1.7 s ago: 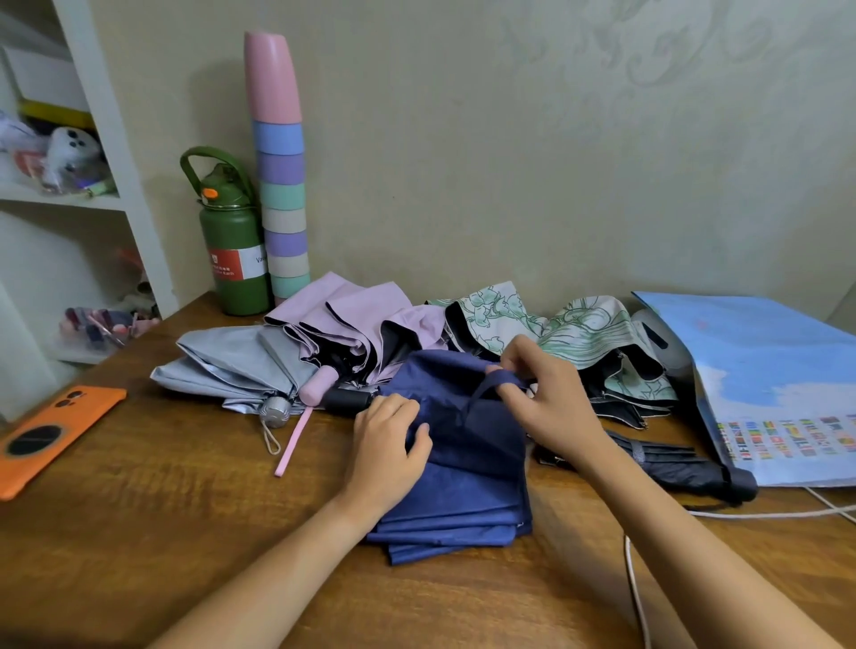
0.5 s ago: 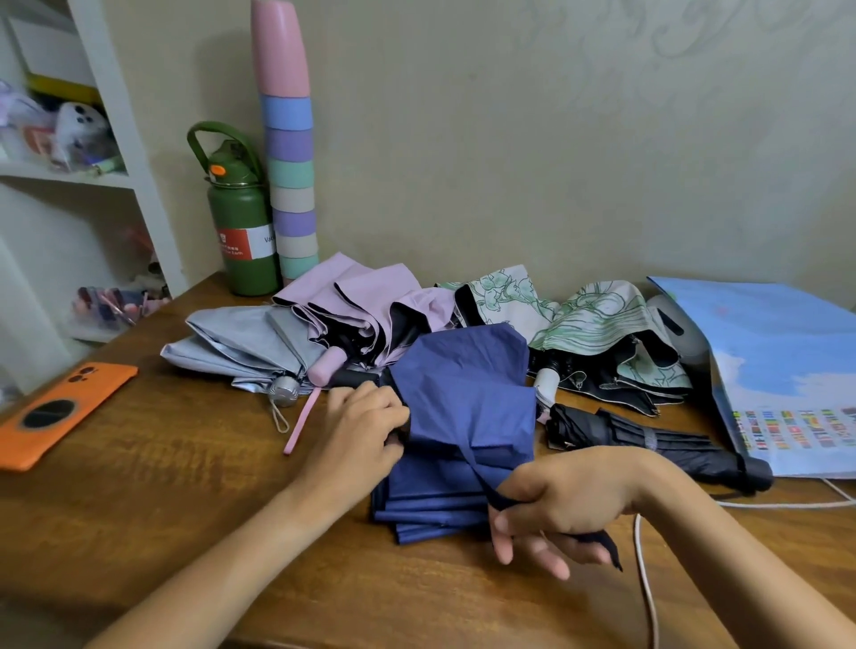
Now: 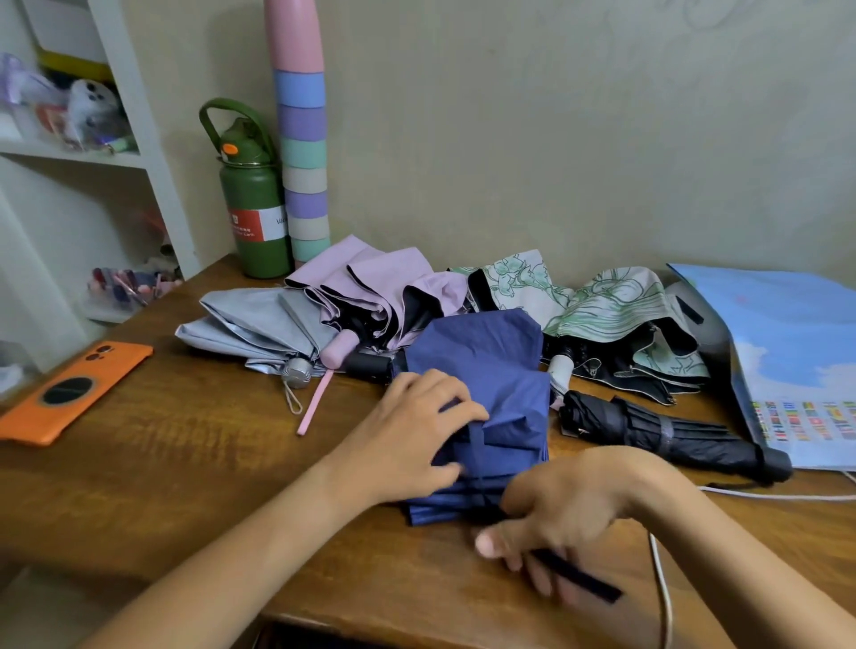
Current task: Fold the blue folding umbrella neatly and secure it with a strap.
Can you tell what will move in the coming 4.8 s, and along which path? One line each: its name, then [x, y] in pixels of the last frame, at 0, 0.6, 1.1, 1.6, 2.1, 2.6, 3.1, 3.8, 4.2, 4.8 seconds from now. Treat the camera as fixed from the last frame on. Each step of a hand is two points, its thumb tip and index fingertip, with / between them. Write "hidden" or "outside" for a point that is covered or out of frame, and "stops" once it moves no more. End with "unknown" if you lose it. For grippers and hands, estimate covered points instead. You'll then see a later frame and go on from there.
left hand: [455, 460]/[476, 419] [438, 383]/[440, 384] [423, 371]/[450, 427] [438, 348]/[447, 341] [428, 389]/[442, 358] [432, 390]/[443, 360] [431, 388]/[444, 362] [431, 403]/[433, 356] stops
right hand: [474, 536]/[523, 561] [528, 420]/[523, 392] [547, 379]/[545, 369] [543, 383]/[533, 381] [542, 391]/[551, 405] [537, 388]/[536, 409] [526, 391]/[519, 408] [522, 377]/[546, 385] [518, 363]/[523, 383] [516, 370]/[528, 370]

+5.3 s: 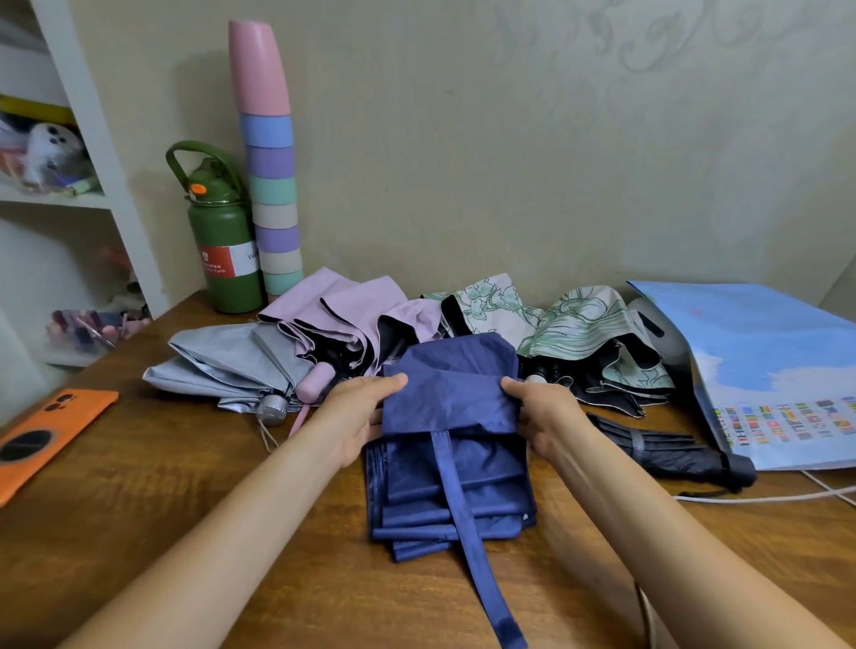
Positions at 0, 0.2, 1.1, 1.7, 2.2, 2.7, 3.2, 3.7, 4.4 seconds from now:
left hand: [407, 381]/[408, 381] [409, 388]/[399, 362] [448, 427]/[459, 378] [447, 458]/[452, 394] [447, 454]/[452, 391] [448, 455]/[452, 392] [446, 451]/[449, 392] [436, 441]/[442, 409] [409, 400]/[434, 412]
right hand: [499, 383]/[509, 386] [502, 389]/[507, 389] [482, 448]/[461, 453] [484, 452]/[464, 462] [481, 413]/[466, 414] [489, 365]/[503, 347] [498, 342]/[505, 350] [491, 446]/[484, 443] [479, 471]/[477, 471]

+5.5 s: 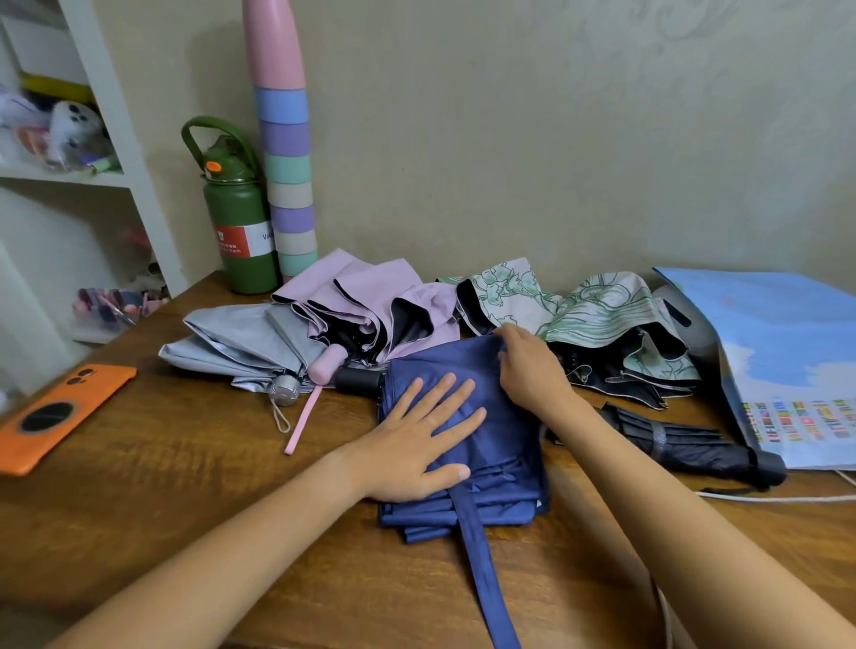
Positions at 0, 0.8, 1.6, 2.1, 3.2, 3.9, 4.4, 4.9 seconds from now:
left hand: [466, 465]/[482, 405] [465, 464]/[483, 407] [466, 464]/[484, 407] [395, 372]/[406, 391] [410, 362]/[427, 364] [388, 378]/[399, 375] [400, 415]/[400, 379] [387, 406]/[418, 366]
right hand: [507, 355]/[500, 339] [474, 344]/[473, 336] [475, 351]/[463, 346] [466, 413]/[458, 408] [499, 383]/[493, 370] [475, 409]/[480, 385] [513, 411]/[509, 412] [482, 354]/[481, 364]

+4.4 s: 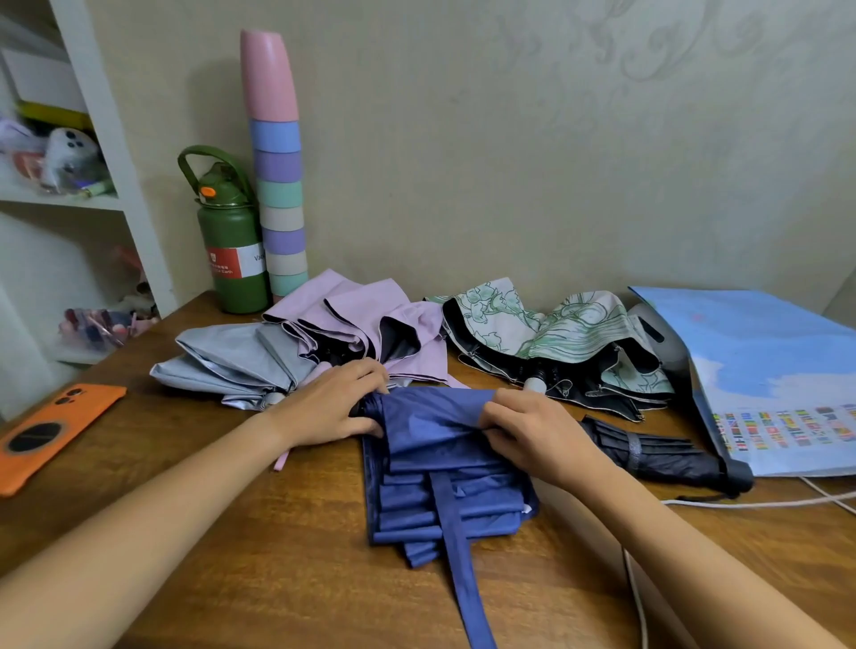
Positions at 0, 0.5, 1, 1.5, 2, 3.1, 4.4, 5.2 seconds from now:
left hand: [388, 430]/[388, 395] [375, 422]/[406, 382] [375, 410]/[386, 377] [416, 452]/[425, 412] [389, 395]/[404, 381] [397, 394]/[405, 392] [441, 403]/[450, 377] [434, 441]/[433, 383]
right hand: [496, 424]/[492, 426] [466, 370]/[465, 379] [429, 435]/[433, 375] [520, 391]/[501, 381] [492, 390]/[494, 389] [495, 395]/[500, 361] [486, 464]/[486, 460] [432, 429]/[438, 384]

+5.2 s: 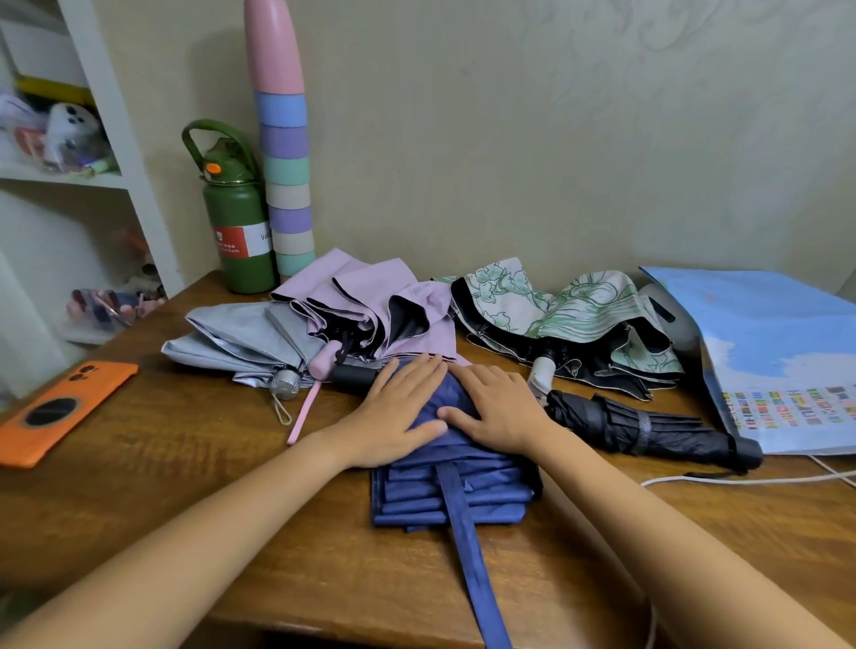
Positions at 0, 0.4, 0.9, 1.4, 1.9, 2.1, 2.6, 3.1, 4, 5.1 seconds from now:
left hand: [444, 418]/[443, 361] [404, 403]/[413, 354] [407, 401]/[414, 357] [438, 406]/[447, 361] [440, 432]/[447, 364] [439, 432]/[446, 366] [427, 433]/[452, 415] [437, 445]/[450, 448] [430, 405]/[428, 374] [425, 410]/[423, 387]
right hand: [443, 406]/[447, 363] [440, 409]/[449, 376] [436, 418]/[452, 370] [435, 429]/[452, 365] [449, 413]/[445, 367] [444, 427]/[458, 388] [445, 425]/[466, 396] [445, 425]/[466, 396] [456, 402]/[475, 394] [460, 421]/[469, 388]

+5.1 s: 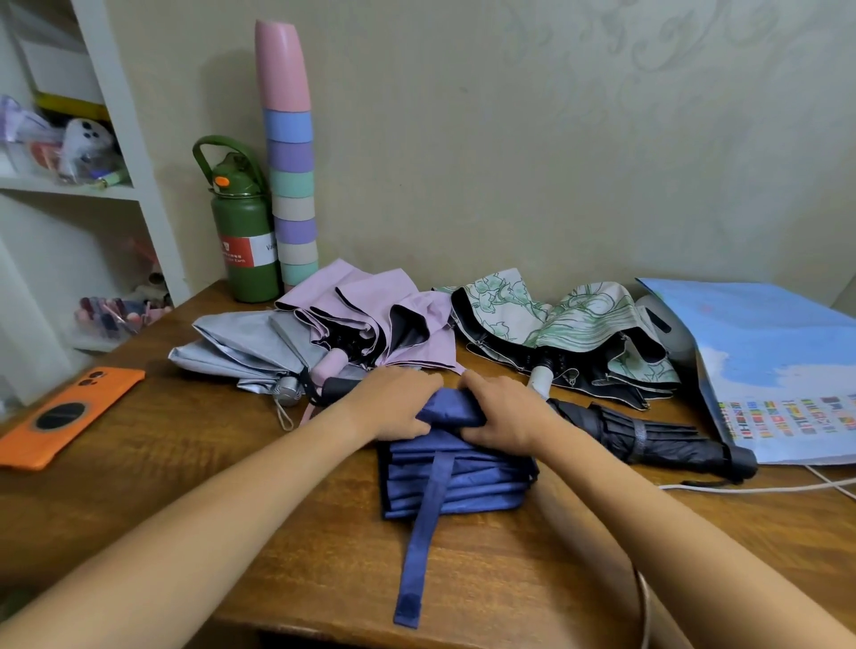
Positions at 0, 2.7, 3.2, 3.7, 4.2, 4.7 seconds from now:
navy blue folding umbrella: [451, 432] [459, 402] [464, 407] [445, 408] stops
left hand: [424, 417]/[423, 395] [425, 362]/[432, 367] [446, 376]/[444, 387] [432, 390]/[439, 405] [432, 386]/[438, 398] [432, 387]/[448, 392]
right hand: [458, 428]/[468, 395] [471, 332]/[443, 346] unknown

